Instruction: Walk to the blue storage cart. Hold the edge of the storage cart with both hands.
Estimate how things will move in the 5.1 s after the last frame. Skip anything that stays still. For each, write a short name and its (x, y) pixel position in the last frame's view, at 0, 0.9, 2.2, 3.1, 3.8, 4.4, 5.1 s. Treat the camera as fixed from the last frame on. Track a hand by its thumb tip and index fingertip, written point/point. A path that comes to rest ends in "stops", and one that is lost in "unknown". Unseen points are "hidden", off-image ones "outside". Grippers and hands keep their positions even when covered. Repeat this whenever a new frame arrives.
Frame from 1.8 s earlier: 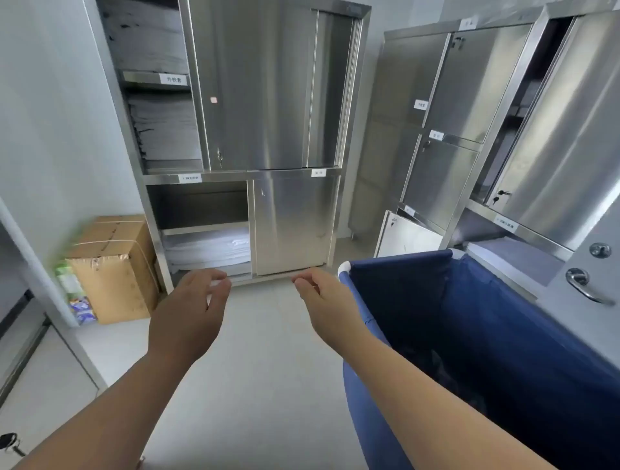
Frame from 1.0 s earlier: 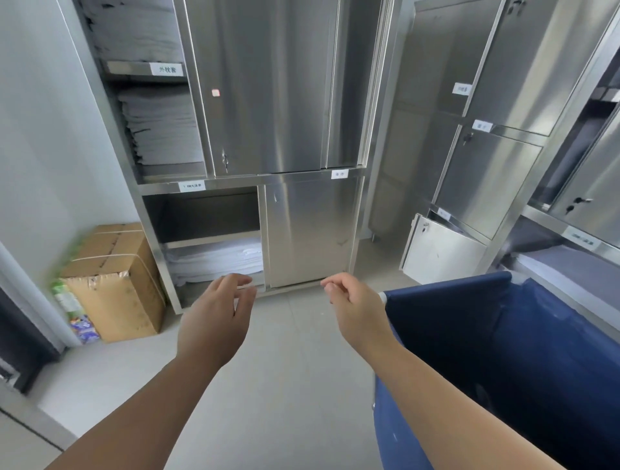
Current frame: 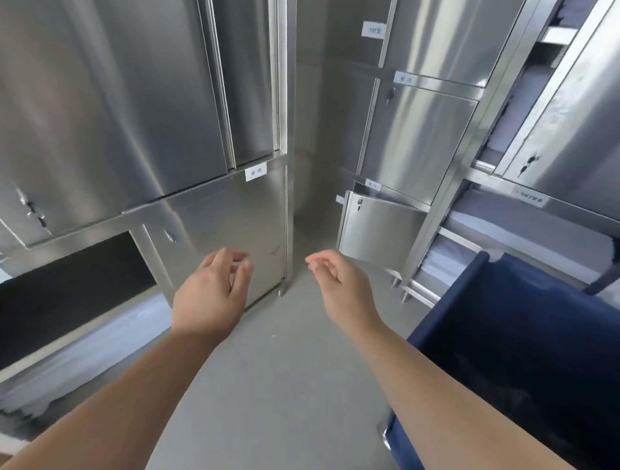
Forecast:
blue fabric storage cart: (538, 388) (538, 388) (538, 388) (538, 388) outside outside outside
left hand: (243, 261)/(247, 259) (354, 184)/(359, 186) (476, 226)/(487, 230) (468, 262)/(480, 266) (456, 281)/(467, 284) (470, 290)/(478, 291) (493, 304)/(502, 306)
right hand: (315, 263)/(306, 265) (384, 189)/(376, 191) (481, 263)/(477, 261) (443, 295)/(452, 299) (447, 293)/(453, 311) (461, 303)/(462, 322) (485, 316)/(483, 340)

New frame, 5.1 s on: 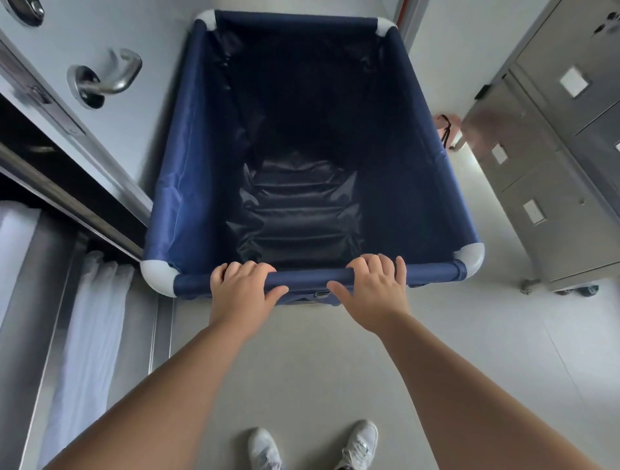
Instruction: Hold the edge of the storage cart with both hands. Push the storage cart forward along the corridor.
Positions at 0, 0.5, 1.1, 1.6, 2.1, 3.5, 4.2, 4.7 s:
blue fabric storage cart: (304, 150) (307, 121) (307, 93) (306, 61) (311, 36) outside outside outside
left hand: (282, 285)/(270, 276) (281, 244)/(273, 231) (279, 196)/(269, 187) (280, 152)/(269, 148) (286, 111)/(274, 111) (292, 14)/(283, 18) outside outside
right hand: (332, 280)/(350, 268) (332, 237)/(346, 230) (322, 202)/(335, 189) (318, 165)/(333, 150) (323, 129)/(332, 110) (323, 33)/(329, 20) outside outside

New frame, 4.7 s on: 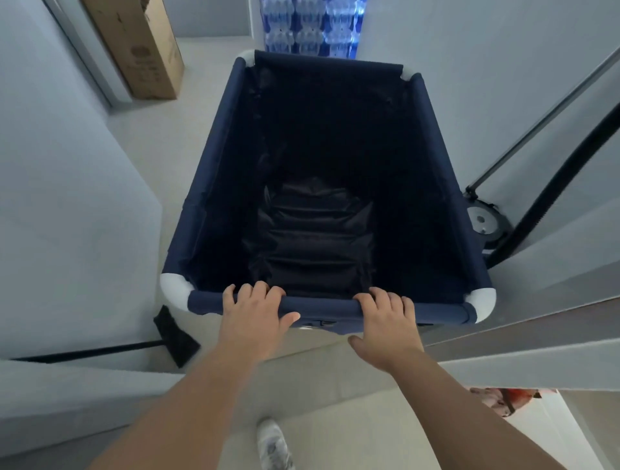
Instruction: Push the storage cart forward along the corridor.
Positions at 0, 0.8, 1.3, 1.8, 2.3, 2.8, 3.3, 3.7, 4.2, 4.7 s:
blue fabric storage cart: (325, 184) (335, 107) (339, 67) (346, 38) (361, 14) outside outside outside outside outside
left hand: (294, 312)/(277, 300) (302, 198)/(291, 194) (308, 143)/(299, 145) (316, 102)/(308, 105) (330, 66)/(322, 70) (338, 42)/(331, 48) (346, 26)/(338, 33) (351, 19)/(343, 26) (355, 21)/(343, 24) (368, 22)/(357, 24)
right hand: (352, 333)/(358, 295) (349, 217)/(352, 198) (347, 163)/(352, 150) (350, 124)/(356, 110) (364, 86)/(364, 76) (366, 57)/(370, 54) (374, 41)/(376, 39) (379, 35)/(383, 34) (382, 35)/(384, 37) (401, 29)/(399, 32)

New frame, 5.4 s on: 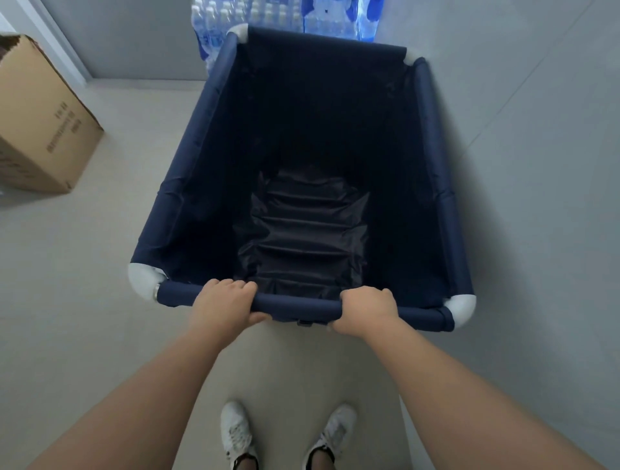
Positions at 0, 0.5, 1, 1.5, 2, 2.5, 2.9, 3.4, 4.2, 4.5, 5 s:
blue fabric storage cart: (312, 174) (315, 175) (341, 176) (348, 169) (344, 159) (339, 148) (338, 148) (338, 151) (333, 152) (333, 148) (334, 142)
left hand: (269, 309)/(250, 296) (276, 318)/(255, 306) (332, 327)/(308, 318) (344, 312)/(321, 305) (345, 291)/(334, 259) (334, 245)/(321, 242) (323, 246)/(320, 245) (324, 247)/(320, 245) (324, 243)/(320, 240) (323, 242)/(319, 241) (327, 236)/(321, 246)
right hand: (332, 319)/(344, 310) (350, 315)/(344, 312) (406, 315)/(394, 315) (416, 301)/(404, 301) (408, 284)/(399, 283) (371, 245)/(381, 254) (367, 249)/(386, 265) (367, 254)/(384, 263) (368, 247)/(384, 259) (373, 245)/(383, 260) (376, 235)/(387, 253)

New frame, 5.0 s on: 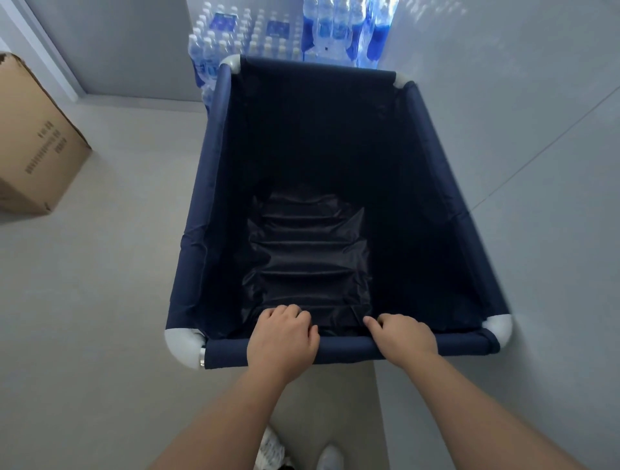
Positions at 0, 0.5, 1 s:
blue fabric storage cart: (325, 208) (346, 218) (344, 221)
left hand: (313, 322)/(306, 327) (277, 356)/(275, 350) (267, 385)/(273, 341)
right hand: (369, 314)/(379, 334) (367, 327)/(374, 342) (359, 343)/(363, 323)

